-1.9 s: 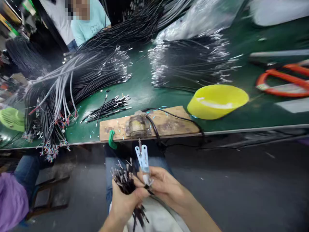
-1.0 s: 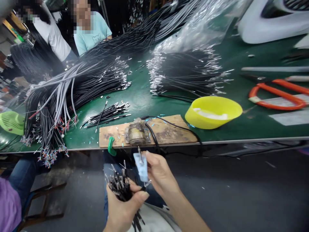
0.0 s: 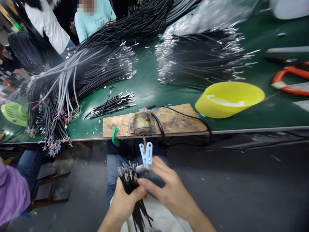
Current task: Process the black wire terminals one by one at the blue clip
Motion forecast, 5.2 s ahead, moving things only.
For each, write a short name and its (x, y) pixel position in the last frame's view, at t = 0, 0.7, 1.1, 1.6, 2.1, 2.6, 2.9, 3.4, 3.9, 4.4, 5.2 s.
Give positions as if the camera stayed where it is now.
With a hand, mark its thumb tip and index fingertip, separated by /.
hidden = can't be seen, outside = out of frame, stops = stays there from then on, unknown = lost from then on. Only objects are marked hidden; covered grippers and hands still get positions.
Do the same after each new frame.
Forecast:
bundle of black wires with silver tips: (132, 192) (132, 192) (131, 191) (131, 188) (126, 188) (127, 182) (124, 187) (126, 185) (120, 182) (125, 181) (132, 193)
left hand: (144, 185)/(142, 181) (142, 182)/(138, 186) (137, 180)/(136, 184) (140, 179)/(139, 184) (148, 187)/(139, 186) (145, 177)/(138, 177) (145, 188)/(135, 185) (144, 189)/(140, 191) (139, 176)/(137, 180) (145, 177)/(142, 180) (144, 189)/(134, 184)
right hand: (138, 174)/(140, 176) (144, 173)/(146, 185) (144, 172)/(139, 178) (147, 174)/(147, 182) (149, 149)/(152, 161) (142, 141)/(144, 151) (160, 161)/(145, 170) (153, 184)/(149, 187) (145, 140)/(146, 154) (157, 146)/(154, 165) (140, 179)/(142, 188)

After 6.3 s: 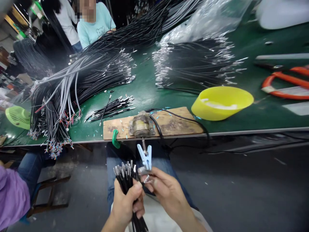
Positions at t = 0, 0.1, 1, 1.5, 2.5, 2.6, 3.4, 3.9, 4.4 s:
bundle of black wires with silver tips: (129, 192) (130, 191) (125, 188) (126, 182) (128, 188) (126, 185) (126, 177) (125, 187) (135, 197)
left hand: (137, 182)/(134, 185) (139, 183)/(135, 185) (146, 187)/(142, 188) (145, 177)/(140, 178) (147, 190)/(141, 191) (144, 186)/(137, 184) (146, 175)/(140, 175) (140, 185)/(137, 176) (156, 211)/(149, 208)
right hand: (146, 176)/(141, 177) (143, 180)/(142, 180) (148, 146)/(140, 157) (149, 140)/(145, 155) (150, 178)/(145, 185) (144, 172)/(141, 177) (150, 141)/(137, 153) (150, 166)/(150, 173) (139, 177)/(144, 192)

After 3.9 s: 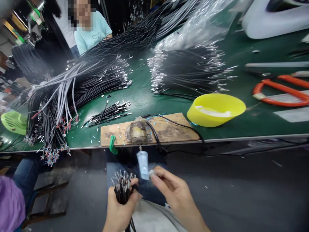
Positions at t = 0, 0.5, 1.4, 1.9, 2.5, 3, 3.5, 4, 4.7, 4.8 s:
bundle of black wires with silver tips: (124, 197) (134, 208) (127, 198) (128, 198) (125, 198) (125, 198) (120, 193) (124, 190) (133, 205) (134, 208)
left hand: (139, 194)/(135, 184) (156, 222)/(148, 220) (136, 189)/(137, 195) (139, 190)/(138, 196) (139, 191)/(136, 196) (140, 191)/(141, 198) (142, 191)/(137, 194) (143, 187)/(138, 188) (152, 214)/(139, 200) (154, 216)/(141, 202)
right hand: (148, 174)/(148, 182) (137, 186)/(142, 202) (146, 177)/(142, 190) (145, 186)/(146, 194) (151, 181)/(150, 176) (147, 188)/(151, 184) (136, 153)/(142, 164) (146, 146)/(146, 162) (135, 200)/(135, 198) (134, 197)/(136, 202)

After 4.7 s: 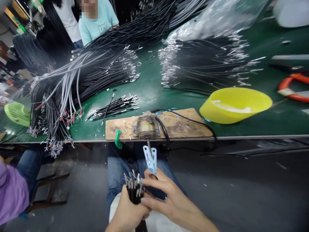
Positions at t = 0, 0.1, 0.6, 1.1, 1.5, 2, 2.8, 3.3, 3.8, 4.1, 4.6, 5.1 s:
bundle of black wires with silver tips: (136, 198) (138, 200) (134, 197) (135, 195) (134, 195) (133, 195) (134, 196) (129, 196) (128, 192) (128, 193) (130, 193) (131, 191)
left hand: (155, 207)/(142, 193) (157, 209)/(144, 195) (149, 192)/(140, 192) (156, 194)/(140, 195) (150, 186)/(140, 188) (144, 195)/(145, 200) (147, 192)/(144, 200) (143, 190)/(141, 194) (147, 192)/(140, 189) (140, 187)/(136, 185) (143, 186)/(139, 190) (149, 186)/(147, 193)
right hand: (140, 193)/(139, 191) (138, 190)/(140, 195) (147, 178)/(146, 184) (147, 180)/(150, 193) (148, 177)/(151, 194) (149, 182)/(150, 200) (154, 189)/(153, 196) (151, 173)/(154, 180) (159, 156)/(156, 169) (148, 190)/(151, 180) (152, 180)/(152, 171) (157, 188)/(154, 195)

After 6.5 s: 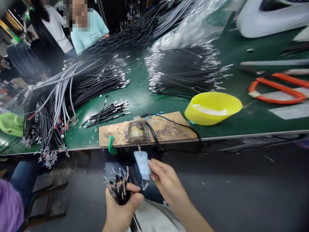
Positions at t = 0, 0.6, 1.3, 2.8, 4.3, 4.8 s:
bundle of black wires with silver tips: (122, 197) (133, 213) (127, 200) (124, 193) (127, 205) (126, 206)
left hand: (141, 193)/(137, 191) (145, 208)/(144, 213) (137, 190)/(135, 196) (145, 188)/(139, 193) (134, 197)/(135, 202) (141, 203)/(140, 203)
right hand: (147, 160)/(155, 176) (137, 191)/(139, 206) (146, 179)/(146, 195) (136, 150)/(140, 165) (146, 189)/(142, 189) (143, 183)/(147, 191)

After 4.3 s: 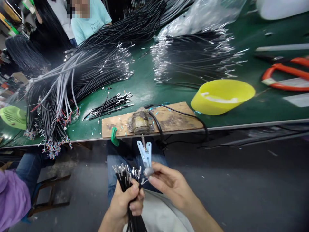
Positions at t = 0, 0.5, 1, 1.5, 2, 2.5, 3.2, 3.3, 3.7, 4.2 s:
bundle of black wires with silver tips: (129, 192) (128, 192) (129, 190) (124, 181) (126, 188) (138, 200) (131, 188) (130, 187) (125, 181) (129, 185)
left hand: (137, 184)/(136, 189) (143, 190)/(142, 190) (144, 185)/(141, 184) (144, 174)/(143, 175) (145, 184)/(144, 183) (157, 204)/(148, 196) (145, 180)/(139, 201) (142, 178)/(142, 197) (135, 169)/(135, 179) (140, 178)/(141, 189)
right hand: (148, 176)/(144, 177) (145, 171)/(149, 179) (149, 173)/(147, 179) (148, 142)/(136, 149) (153, 150)/(143, 157) (138, 186)/(141, 193) (144, 169)/(146, 182) (144, 170)/(143, 180) (144, 167)/(146, 181) (145, 173)/(142, 178)

